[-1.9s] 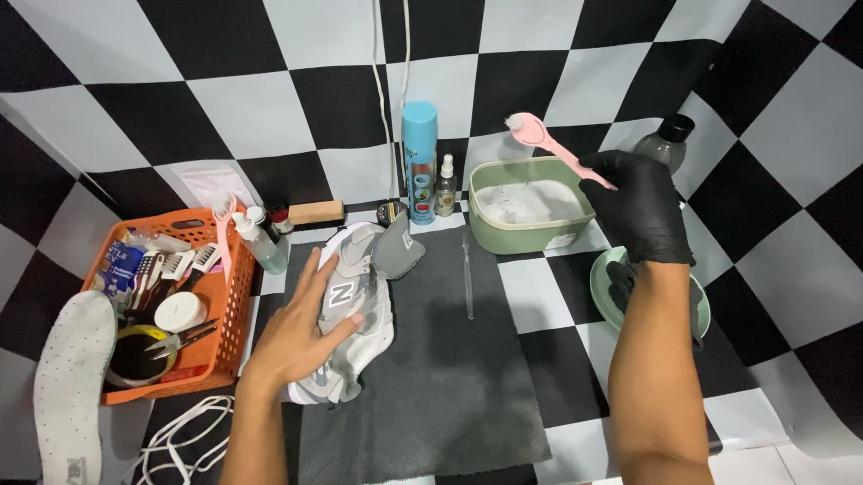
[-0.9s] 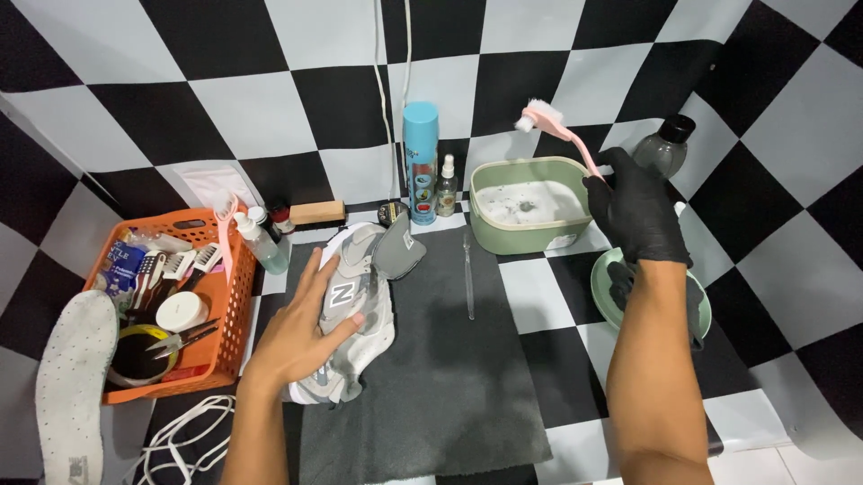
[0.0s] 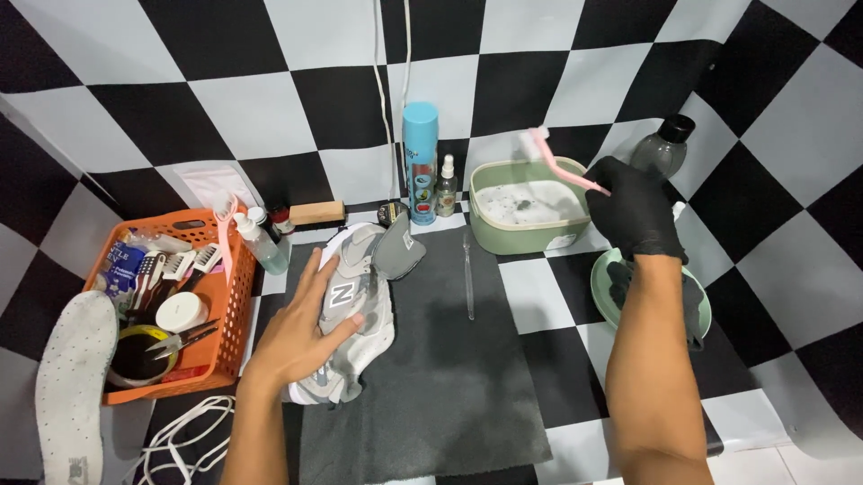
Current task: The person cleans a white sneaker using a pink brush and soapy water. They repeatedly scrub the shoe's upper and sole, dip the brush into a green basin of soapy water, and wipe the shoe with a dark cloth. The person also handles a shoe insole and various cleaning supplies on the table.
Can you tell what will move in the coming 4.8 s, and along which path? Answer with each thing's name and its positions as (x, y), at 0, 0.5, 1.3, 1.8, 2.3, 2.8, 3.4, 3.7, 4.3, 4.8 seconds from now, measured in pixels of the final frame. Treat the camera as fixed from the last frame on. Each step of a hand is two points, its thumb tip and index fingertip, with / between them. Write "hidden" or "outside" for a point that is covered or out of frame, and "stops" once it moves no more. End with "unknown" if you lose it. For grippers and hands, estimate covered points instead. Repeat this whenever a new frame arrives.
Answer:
pink long-handled shoe brush: (554, 166) (565, 159) (554, 179) (554, 169) (546, 173) (394, 321) (385, 347) (385, 347) (388, 348) (404, 290)
right hand: (589, 199)/(590, 179) (579, 197)/(589, 189) (571, 195)/(577, 193) (577, 194)/(579, 180) (574, 197)/(574, 183) (416, 315)/(410, 311) (397, 342)/(395, 342) (403, 344)/(405, 341) (403, 339)/(403, 339) (413, 299)/(415, 296)

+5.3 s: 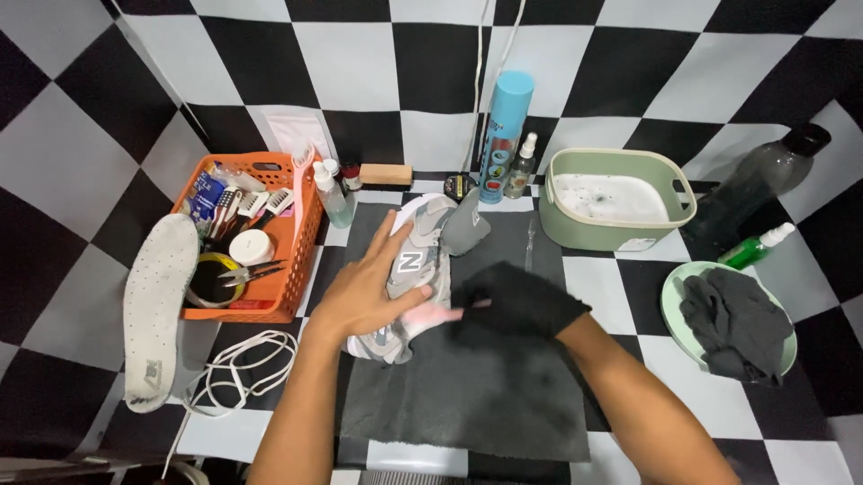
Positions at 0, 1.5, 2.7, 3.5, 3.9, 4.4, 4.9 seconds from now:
pink long-handled shoe brush: (449, 314) (651, 187) (609, 214) (656, 151) (655, 145) (678, 120) (667, 120)
right hand: (458, 316)/(457, 313) (690, 212)/(680, 218) (648, 218)/(638, 218) (704, 177)/(684, 167) (703, 172)/(694, 157) (713, 148)/(721, 132) (711, 131)/(719, 134)

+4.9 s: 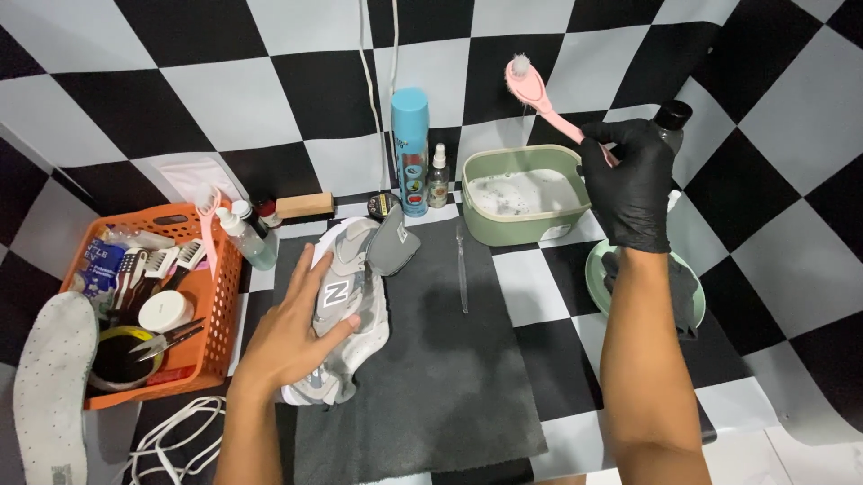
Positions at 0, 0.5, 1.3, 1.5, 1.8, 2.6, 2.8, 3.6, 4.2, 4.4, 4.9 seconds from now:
pink long-handled shoe brush: (552, 116) (556, 113) (550, 118) (543, 118) (560, 108) (546, 118) (543, 121) (545, 118) (527, 137) (514, 147) (396, 332)
right hand: (588, 121)/(598, 122) (593, 134)/(588, 124) (587, 140)/(580, 131) (586, 141)/(578, 133) (590, 129)/(591, 121) (581, 131)/(593, 119) (578, 133)/(593, 119) (578, 129)/(587, 122) (560, 145)/(567, 135) (553, 160)/(553, 147) (429, 316)/(415, 314)

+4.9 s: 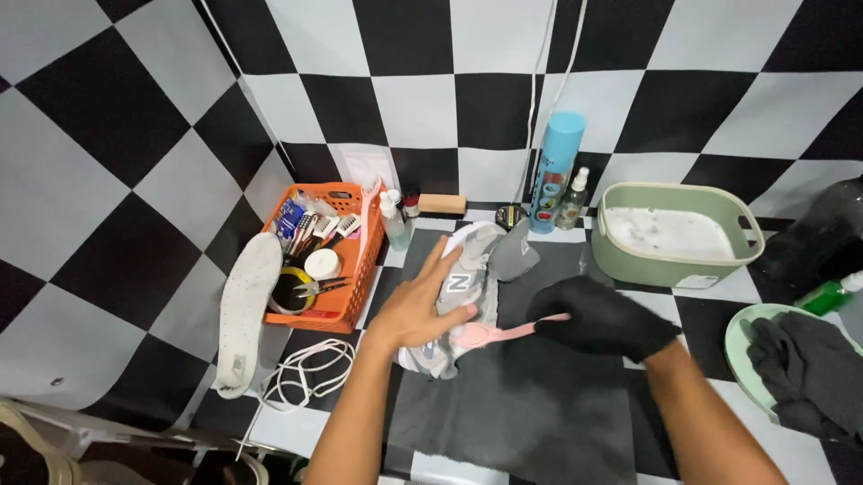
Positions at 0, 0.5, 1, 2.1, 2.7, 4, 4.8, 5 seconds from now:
pink long-handled shoe brush: (504, 334) (513, 307) (504, 317) (514, 284) (515, 295) (671, 236) (757, 170) (768, 163)
right hand: (540, 327)/(525, 323) (536, 303)/(527, 299) (524, 311)/(518, 312) (520, 326)/(516, 322) (531, 306)/(525, 299) (703, 242)/(698, 248) (807, 213)/(787, 198) (812, 218)/(798, 199)

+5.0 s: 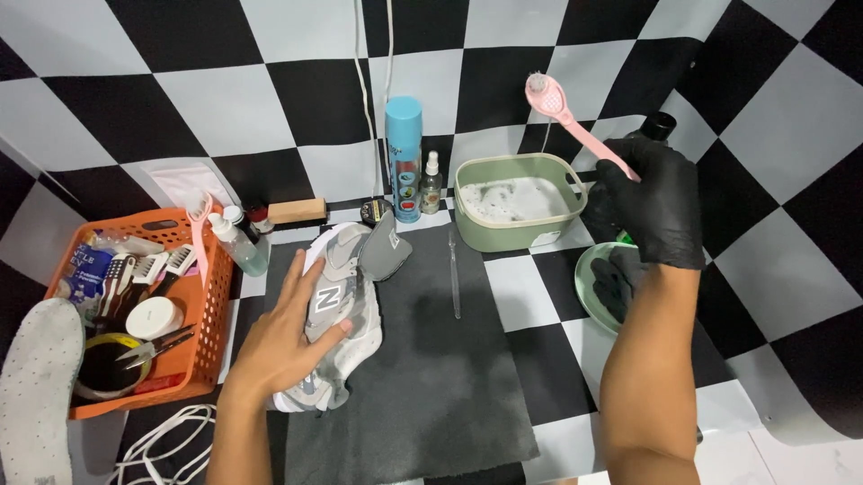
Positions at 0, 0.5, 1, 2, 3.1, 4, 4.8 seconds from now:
pink long-handled shoe brush: (574, 128) (564, 132) (553, 127) (552, 129) (544, 154) (551, 144) (548, 144)
right hand: (612, 170)/(600, 156) (579, 172)/(592, 152) (577, 172)/(582, 156) (570, 176)/(580, 163) (576, 159)/(579, 151) (573, 181)/(576, 170) (570, 179)/(570, 174)

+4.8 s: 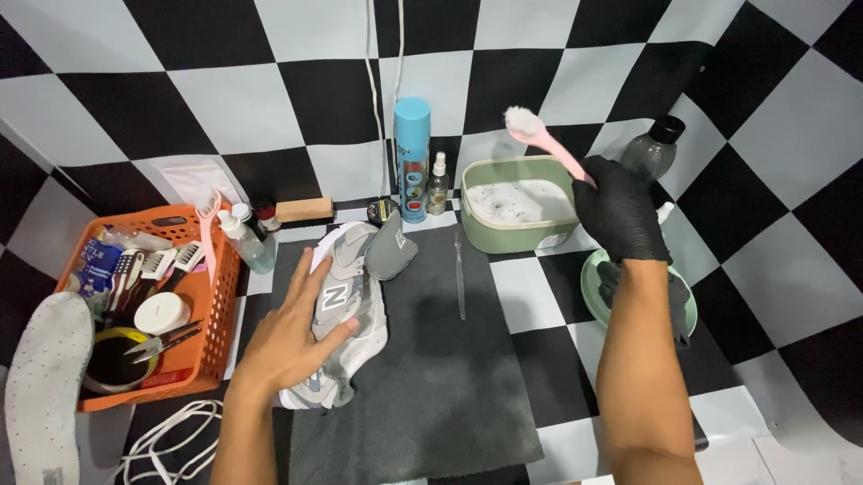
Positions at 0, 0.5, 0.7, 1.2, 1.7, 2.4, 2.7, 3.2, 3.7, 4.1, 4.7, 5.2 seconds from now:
pink long-handled shoe brush: (554, 147) (552, 150) (539, 160) (398, 331) (389, 327) (402, 306) (399, 319) (386, 353) (403, 294) (396, 308) (397, 296) (383, 357)
left hand: (363, 325)/(331, 264) (361, 327)/(332, 263) (360, 323)/(330, 261) (348, 315)/(325, 261) (355, 319)/(328, 262) stops
right hand: (577, 182)/(576, 177) (567, 179)/(569, 183) (556, 200)/(554, 182) (430, 327)/(417, 316) (419, 312)/(424, 310) (432, 303)/(437, 299) (434, 312)/(438, 302) (409, 351)/(408, 333) (431, 299)/(432, 291) (422, 316)/(418, 294) (422, 308)/(420, 291) (402, 355)/(402, 339)

